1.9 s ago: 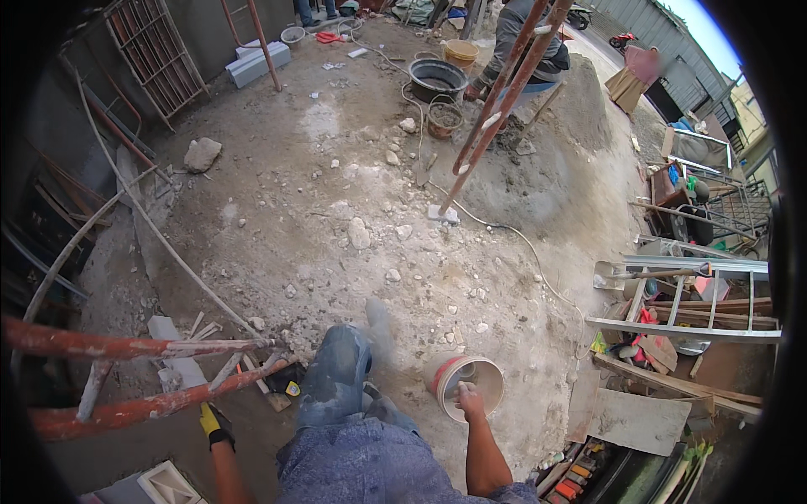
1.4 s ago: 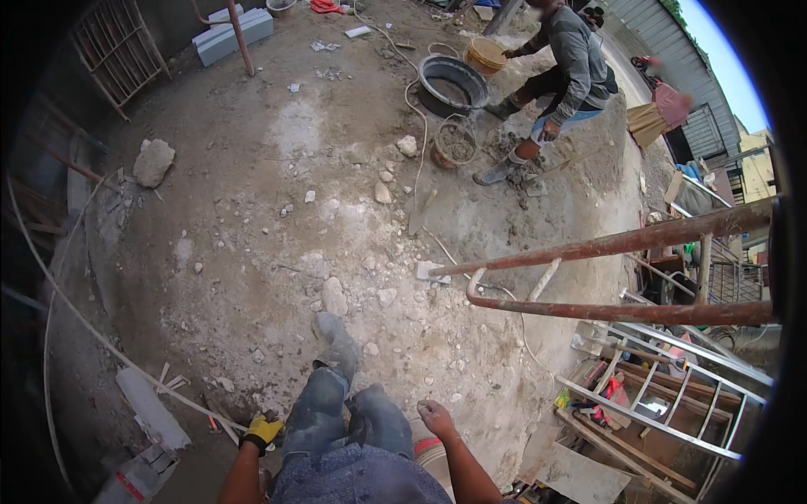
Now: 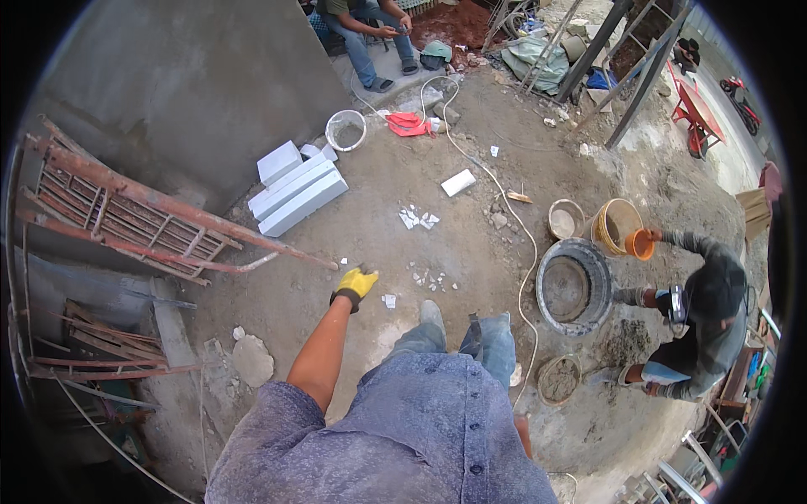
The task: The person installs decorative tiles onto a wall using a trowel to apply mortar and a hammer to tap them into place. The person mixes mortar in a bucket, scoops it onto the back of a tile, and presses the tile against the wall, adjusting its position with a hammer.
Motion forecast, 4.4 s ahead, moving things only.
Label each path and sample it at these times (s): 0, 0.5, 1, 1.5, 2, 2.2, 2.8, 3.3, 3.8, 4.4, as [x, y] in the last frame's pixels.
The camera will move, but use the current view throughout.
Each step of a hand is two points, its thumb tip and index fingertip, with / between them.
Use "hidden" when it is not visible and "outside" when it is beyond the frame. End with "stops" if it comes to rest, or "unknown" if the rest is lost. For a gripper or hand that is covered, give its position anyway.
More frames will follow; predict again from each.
white mortar-stained bucket: [345, 130] [345, 130] [345, 130] [345, 130] [364, 126] [379, 136] [497, 157] [521, 156] stops
small orange mortar bucket: [566, 219] [566, 219] [566, 219] [566, 219] [566, 219] [566, 219] [566, 219] [565, 217] [568, 194] [580, 182]
left hand: [374, 279]/[367, 275] [385, 220]/[375, 225] [333, 150]/[336, 166] [351, 155]/[347, 164] [351, 145]/[349, 144] [362, 151]/[361, 151] [465, 152]/[464, 154] [473, 159]/[467, 167] [455, 164]/[449, 165] [452, 171]/[445, 172]
right hand: [506, 417]/[508, 417] [541, 270]/[537, 270] [541, 218]/[540, 222] [496, 164]/[499, 172] [471, 181]/[474, 190] [475, 210]/[479, 218] [533, 237]/[535, 251] [549, 238]/[546, 243] [553, 221]/[553, 228] [563, 215]/[563, 220]

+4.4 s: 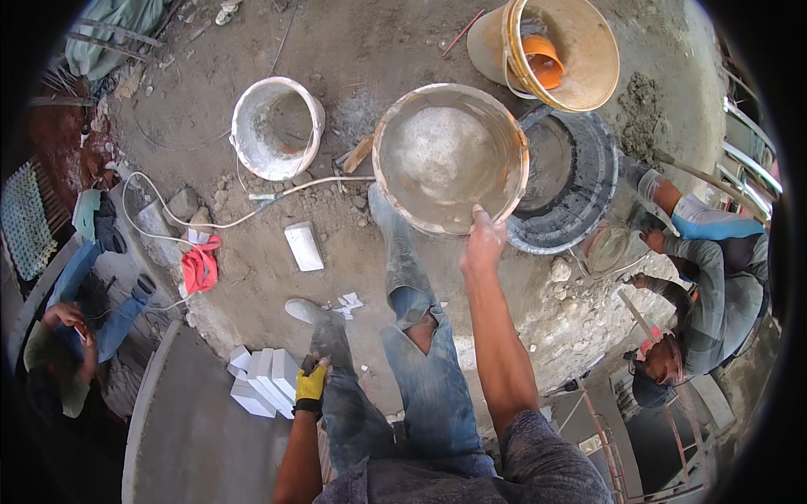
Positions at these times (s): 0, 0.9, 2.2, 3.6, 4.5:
small orange mortar bucket: [450, 159] [641, 131] [693, 112] [537, 384] [624, 387]
left hand: [323, 362]/[316, 353] [277, 388]/[267, 375] [290, 378]/[285, 366] [525, 376]/[521, 375] [621, 386]/[620, 384]
right hand: [477, 208]/[480, 199] [630, 167]/[649, 169] [676, 156]/[681, 153] [419, 426]/[415, 422] [552, 425]/[548, 420]

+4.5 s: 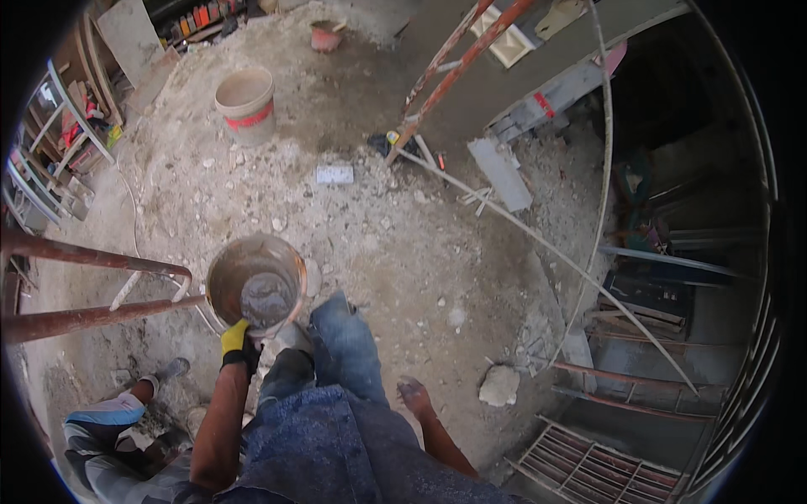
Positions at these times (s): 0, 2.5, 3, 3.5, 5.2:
small orange mortar bucket: [257, 285] [272, 27] [255, 11] outside outside
wooden-handled trowel: [333, 28] [325, 7] outside outside outside
left hand: [255, 328]/[255, 324] [266, 30]/[261, 31] [254, 14]/[243, 18] outside outside
right hand: [401, 386]/[402, 381] [342, 26]/[340, 23] [374, 10]/[374, 6] [378, 9]/[380, 6] outside

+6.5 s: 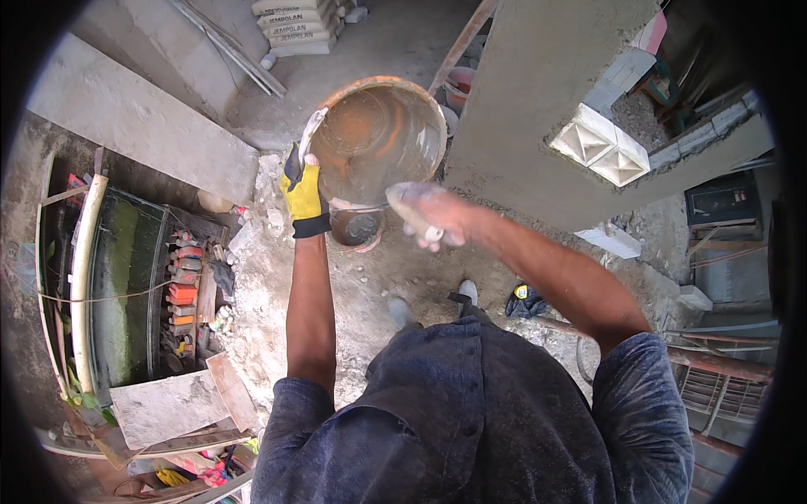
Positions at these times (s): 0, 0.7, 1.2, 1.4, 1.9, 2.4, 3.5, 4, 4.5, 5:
small orange mortar bucket: [375, 142] [419, 113] [376, 141] [374, 138] [399, 99] [416, 117] [445, 132] [491, 138] [514, 140] [497, 137]
wooden-handled trowel: [406, 205] [363, 131] [376, 134] [376, 154] [428, 132] [450, 148] [441, 137] [465, 140] [459, 147] [483, 160]
left hand: [306, 156]/[302, 145] [320, 193]/[318, 184] [314, 154]/[301, 150] [300, 142]/[288, 139] [350, 79]/[330, 61] [378, 91]/[367, 75] [344, 121]/[335, 111] [393, 109]/[386, 98] [386, 123]/[379, 115] [390, 117]/[386, 108]
right hand: [400, 198]/[391, 195] [373, 126]/[358, 134] [413, 168]/[397, 143] [419, 174]/[397, 157] [461, 149]/[455, 133] [466, 164]/[467, 155] [443, 170]/[429, 147] [454, 168]/[449, 159] [456, 170]/[447, 151] [480, 190]/[464, 165]

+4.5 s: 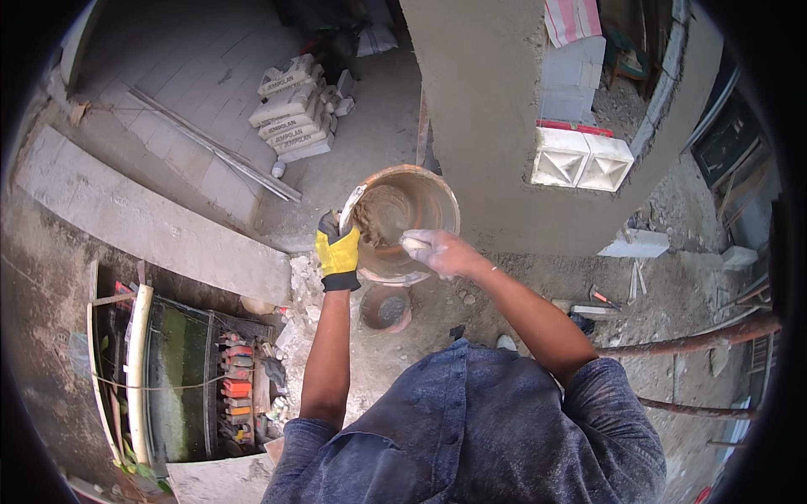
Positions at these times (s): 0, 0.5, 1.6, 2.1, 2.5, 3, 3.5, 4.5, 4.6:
small orange mortar bucket: [400, 224] [397, 222] [400, 227] [486, 257] [564, 238] [575, 257] [575, 236] stops
wooden-handled trowel: [388, 236] [415, 238] [414, 223] [501, 267] [569, 254] [585, 252] [570, 245] stops
left hand: [351, 224]/[343, 219] [352, 218]/[347, 211] [351, 217]/[344, 209] [417, 264]/[412, 260] [481, 272]/[478, 262] [518, 290]/[515, 287] [514, 279]/[504, 281] [581, 147]/[576, 124] [582, 155]/[580, 128]
right hand: [417, 247]/[409, 231] [449, 255]/[430, 238] [440, 242]/[433, 230] [479, 289]/[489, 288] [523, 320]/[524, 312] [546, 305]/[548, 309] [538, 326]/[541, 326] [622, 161]/[608, 126] [621, 170]/[605, 131]

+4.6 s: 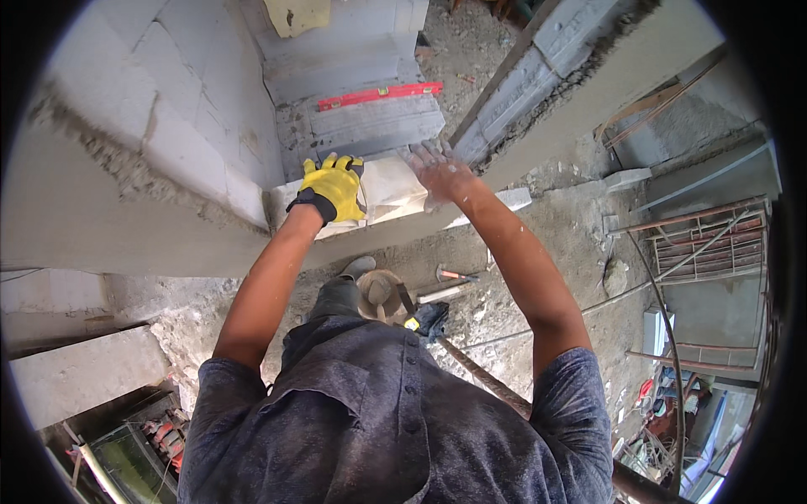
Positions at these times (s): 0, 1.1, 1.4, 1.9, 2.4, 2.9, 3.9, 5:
wooden-handled trowel: [380, 300] [380, 300] [380, 300] [380, 300] [380, 300] [380, 300] [355, 288] [371, 291]
white decorative square block tile: [396, 186] [399, 177] [394, 160] [377, 98] [395, 335] [300, 355] [326, 345] [331, 332]
left hand: [358, 214]/[356, 160] [378, 196]/[382, 152] [373, 171]/[377, 127] [357, 127]/[346, 69] [372, 355]/[377, 286] [295, 358]/[284, 348] [323, 354]/[313, 352] [324, 335]/[339, 334]
right hand: [432, 207]/[405, 148] [428, 190]/[395, 148] [423, 167]/[394, 128] [402, 103]/[370, 32] [401, 341]/[399, 279] [377, 321]/[386, 317] [394, 299]/[395, 289] [391, 317]/[392, 318]

